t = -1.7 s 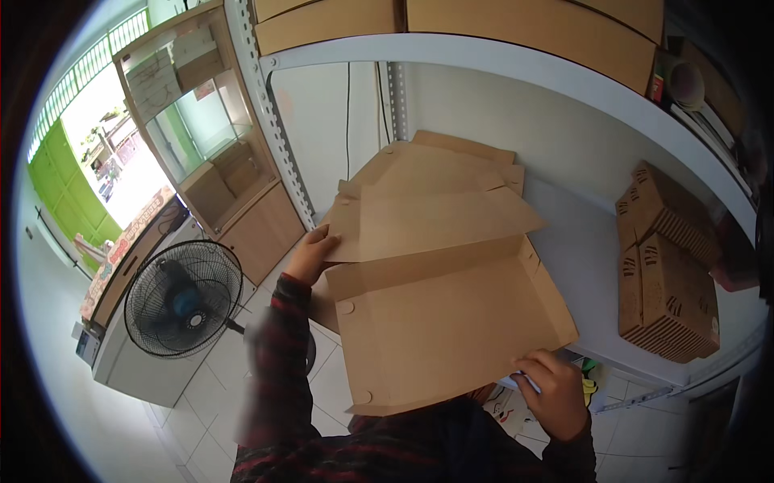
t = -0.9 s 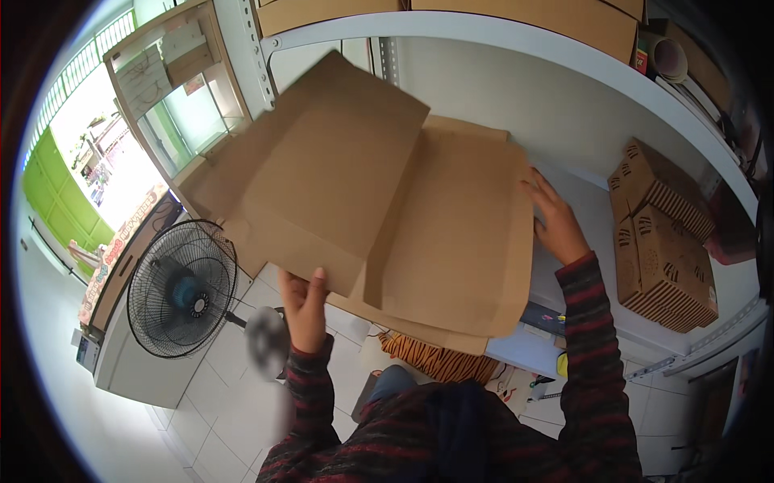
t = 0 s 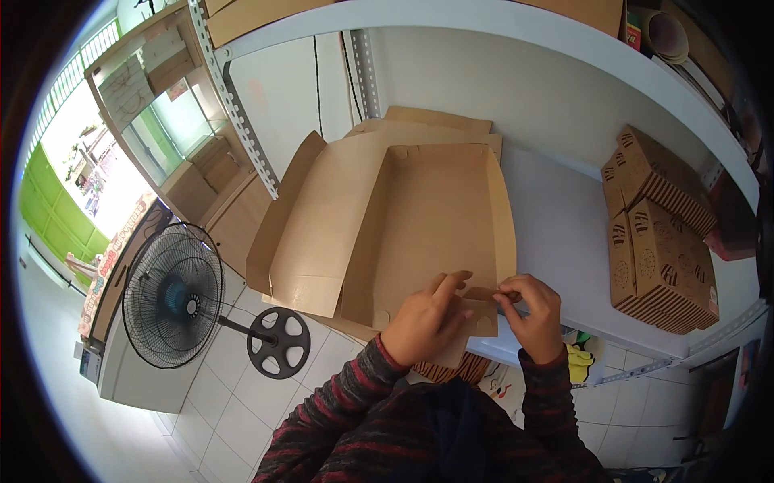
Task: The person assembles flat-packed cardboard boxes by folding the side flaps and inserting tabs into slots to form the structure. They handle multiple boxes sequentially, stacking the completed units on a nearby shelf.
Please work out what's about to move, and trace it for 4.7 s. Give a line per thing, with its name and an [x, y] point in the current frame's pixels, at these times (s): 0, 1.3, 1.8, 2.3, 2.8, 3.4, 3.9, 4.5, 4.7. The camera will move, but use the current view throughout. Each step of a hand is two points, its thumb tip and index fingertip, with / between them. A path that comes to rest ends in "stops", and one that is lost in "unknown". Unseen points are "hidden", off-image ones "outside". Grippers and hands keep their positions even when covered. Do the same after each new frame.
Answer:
left hand: [465, 310]/[467, 283] [463, 306]/[482, 293] [459, 305]/[482, 291] [469, 320]/[480, 299] [473, 307]/[474, 299] [342, 297]/[346, 273] [366, 271]/[369, 267] [391, 281]/[402, 277] [395, 278]/[406, 276]
right hand: [500, 295]/[506, 288] [489, 312]/[490, 315] [490, 310]/[492, 311] [496, 308]/[501, 301] [494, 301]/[499, 298] [464, 304]/[466, 287] [412, 304]/[409, 294] [424, 304]/[421, 302] [424, 304]/[425, 305]

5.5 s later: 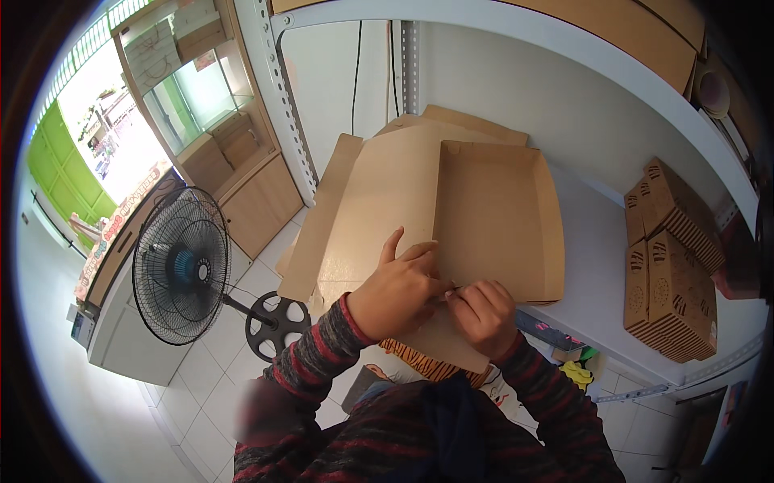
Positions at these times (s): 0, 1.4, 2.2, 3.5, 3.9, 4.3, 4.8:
brown cardboard donut box with hinged lid: [433, 217] [463, 214] [485, 210] [475, 213] stops
left hand: [427, 307]/[447, 287] [401, 319]/[398, 261] [390, 286]/[388, 278] [387, 263]/[386, 260] [412, 284]/[411, 281] [418, 294]/[416, 291] [426, 300]/[424, 297]
right hand: [457, 301]/[455, 295] [515, 260]/[511, 259] [466, 313]/[463, 306] [504, 297]/[497, 277] [491, 307]/[483, 291] [448, 320]/[445, 314] [454, 316]/[449, 309]

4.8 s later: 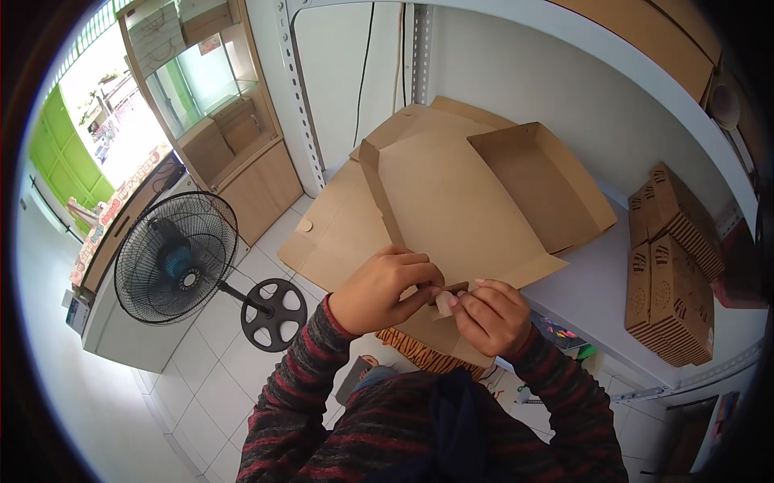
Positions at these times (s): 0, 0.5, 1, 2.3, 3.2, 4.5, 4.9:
brown cardboard donut box with hinged lid: [487, 208] [487, 208] [487, 208] [488, 207] [487, 207] [484, 198] [456, 195]
left hand: [434, 292]/[432, 289] [430, 298]/[439, 288] [427, 297]/[436, 287] [427, 298]/[437, 290] [434, 311]/[437, 301] [362, 197]/[365, 188] [373, 307]/[345, 274]
right hand: [461, 309]/[456, 302] [463, 305]/[459, 295] [462, 308]/[456, 299] [460, 308]/[455, 301] [460, 295]/[462, 281] [563, 254]/[571, 235] [560, 191]/[558, 169]

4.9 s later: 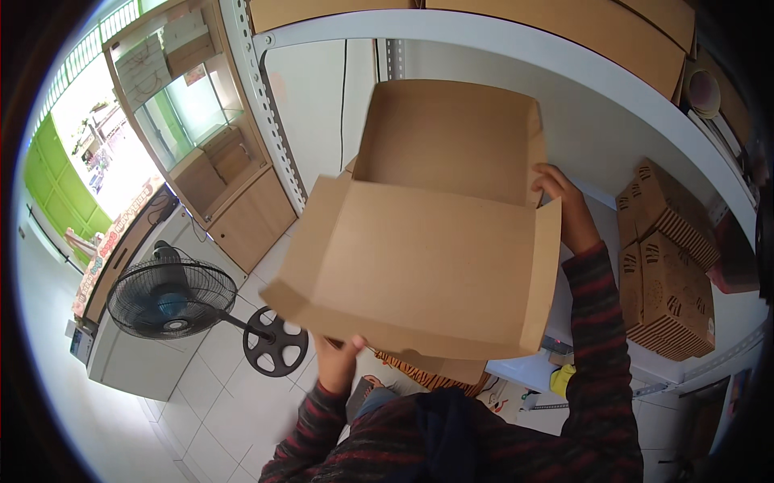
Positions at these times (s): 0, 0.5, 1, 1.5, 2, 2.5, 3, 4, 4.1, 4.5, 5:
brown cardboard donut box with hinged lid: [435, 217] [433, 227] [433, 226] [428, 229] [413, 216] [433, 206] [426, 215] [406, 215] stops
left hand: [360, 333]/[333, 301] [327, 354]/[339, 348] [332, 246]/[331, 218] [365, 301]/[372, 275] [358, 292]/[374, 265] [424, 281]/[421, 271] [455, 282]/[444, 276] [502, 283]/[501, 277] [502, 282]/[502, 278] [501, 274]/[500, 272] [500, 284]/[505, 277]
right hand: [541, 201]/[536, 181] [593, 231]/[602, 209] [546, 289]/[561, 263] [570, 219]/[566, 201] [480, 357]/[489, 311] [518, 313]/[532, 317] [525, 306]/[543, 288] [515, 296]/[521, 291] [516, 297]/[523, 297] [515, 299]/[520, 302] [512, 301]/[518, 308]

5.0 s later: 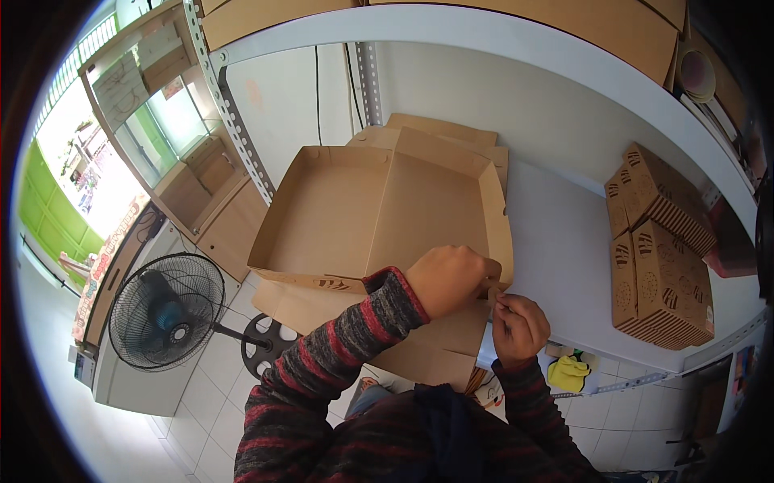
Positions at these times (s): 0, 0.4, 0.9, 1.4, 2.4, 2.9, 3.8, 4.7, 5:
brown cardboard donut box with hinged lid: [383, 217] [383, 219] [384, 221] [386, 218] [386, 218] [414, 205] [408, 219] stops
left hand: [483, 287]/[488, 279] [483, 289]/[489, 284] [481, 307]/[487, 300] [481, 302]/[476, 295] [280, 251]/[275, 225] [329, 328]/[331, 310] [311, 275]/[306, 267] [305, 200]/[309, 202] [303, 211]/[308, 198]
right hand: [498, 302]/[504, 310] [496, 304]/[501, 312] [496, 305]/[505, 306] [492, 307]/[495, 298] [478, 325]/[495, 281] [499, 243]/[518, 213] [484, 179]/[495, 160] [498, 174]/[498, 160] [505, 175]/[501, 166]

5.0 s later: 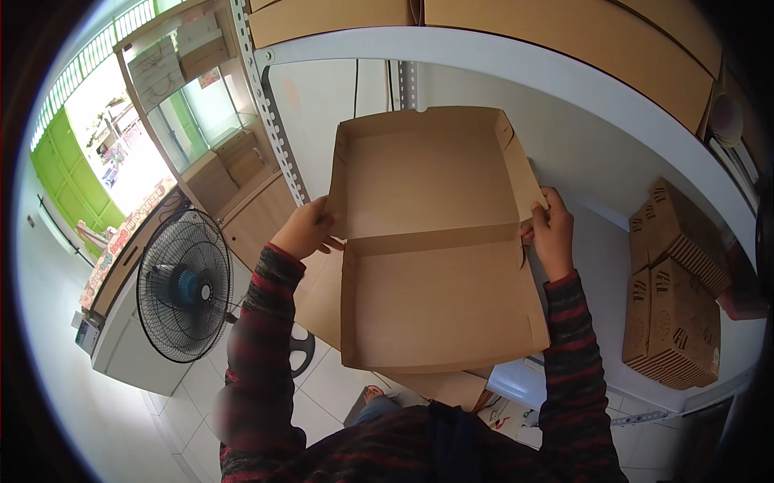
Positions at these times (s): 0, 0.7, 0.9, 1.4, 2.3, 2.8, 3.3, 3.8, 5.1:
brown cardboard donut box with hinged lid: [435, 239] [430, 221] [431, 222] [442, 234] [439, 266] [437, 258] [408, 256] [389, 254] [439, 255]
left hand: [333, 217]/[338, 205] [327, 216]/[335, 207] [328, 219]/[337, 211] [337, 230]/[343, 220] [357, 349]/[312, 291] [354, 313]/[336, 270] [390, 330]/[324, 293] [431, 335]/[361, 298] [370, 327]/[361, 320]
right hand: [534, 202]/[531, 193] [531, 198]/[530, 193] [528, 201]/[525, 195] [525, 213]/[524, 204] [539, 326]/[581, 264] unknown

